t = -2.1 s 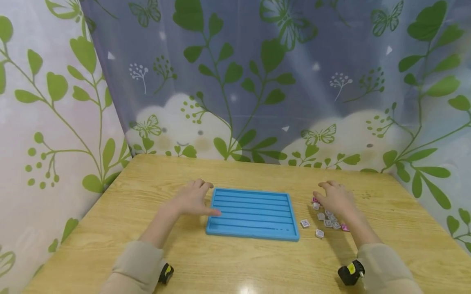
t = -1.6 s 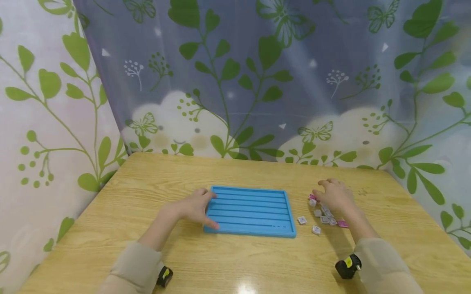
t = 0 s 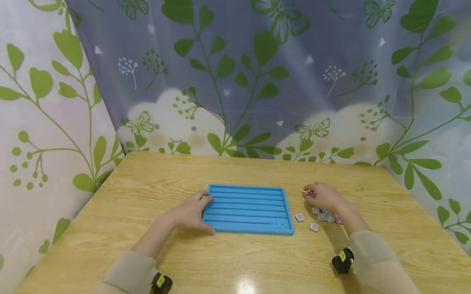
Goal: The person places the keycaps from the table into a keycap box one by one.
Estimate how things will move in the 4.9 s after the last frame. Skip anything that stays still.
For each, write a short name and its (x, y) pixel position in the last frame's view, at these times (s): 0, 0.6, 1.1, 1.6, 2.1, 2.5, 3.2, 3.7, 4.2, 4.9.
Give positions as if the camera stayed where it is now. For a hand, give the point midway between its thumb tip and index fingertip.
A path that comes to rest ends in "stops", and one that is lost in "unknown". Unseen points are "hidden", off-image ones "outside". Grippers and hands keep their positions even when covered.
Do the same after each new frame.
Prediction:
white keycap: hidden hidden hidden (311, 199) (312, 199) (310, 193) (304, 189) (285, 190) (285, 192) (278, 189)
right hand: (303, 191) (301, 193) (300, 193) (305, 197) (305, 196) (303, 191) (298, 188) (280, 190) (281, 191) (273, 188)

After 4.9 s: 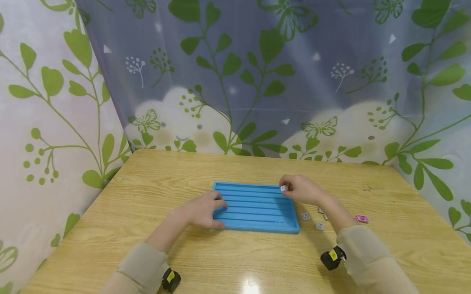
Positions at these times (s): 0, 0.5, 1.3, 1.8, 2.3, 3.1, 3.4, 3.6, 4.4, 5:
white keycap: (283, 188) (279, 189) (263, 184) (253, 181) (238, 182) (230, 184) (229, 183) (229, 184) (220, 184) (218, 185)
right hand: (279, 187) (275, 188) (259, 185) (250, 181) (236, 181) (229, 183) (227, 183) (226, 183) (220, 182) (219, 183)

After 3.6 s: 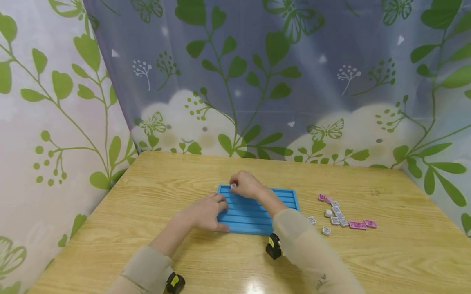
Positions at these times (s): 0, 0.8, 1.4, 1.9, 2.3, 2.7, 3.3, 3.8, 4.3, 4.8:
white keycap: (233, 186) (225, 187) (223, 188) hidden hidden hidden (224, 187) stops
right hand: (230, 185) (225, 185) (223, 185) (224, 184) (223, 185) (223, 185) (225, 184) (247, 173) (283, 173) (304, 180)

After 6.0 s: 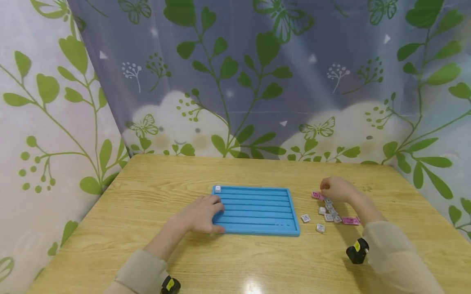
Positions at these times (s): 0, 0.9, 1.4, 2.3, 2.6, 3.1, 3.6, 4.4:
white keycap: (328, 201) hidden hidden hidden hidden (258, 173) (252, 176) (241, 182)
right hand: (316, 189) (323, 195) (324, 189) (300, 173) (284, 172) (255, 172) (249, 175) (237, 180)

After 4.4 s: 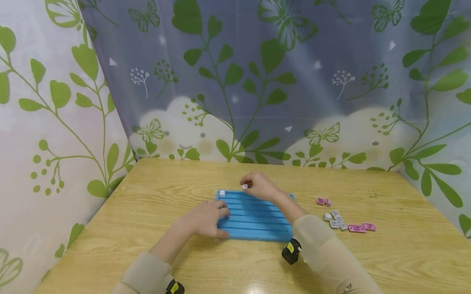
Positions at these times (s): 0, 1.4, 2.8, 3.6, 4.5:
white keycap: (245, 186) (231, 194) stops
right hand: (242, 184) (230, 191) (228, 191) (227, 191) (265, 182)

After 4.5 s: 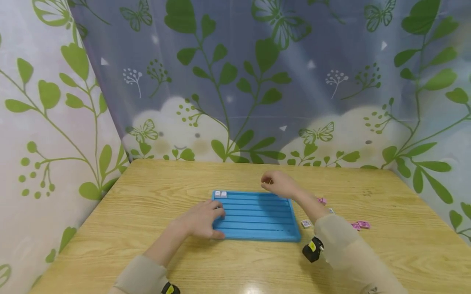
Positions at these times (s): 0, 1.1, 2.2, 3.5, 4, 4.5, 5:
white keycap: (329, 212) (329, 212) hidden (329, 209) (333, 202) (321, 196) (299, 193)
right hand: (260, 182) (319, 201) (321, 205) (324, 208) (327, 203) (313, 196) (294, 192)

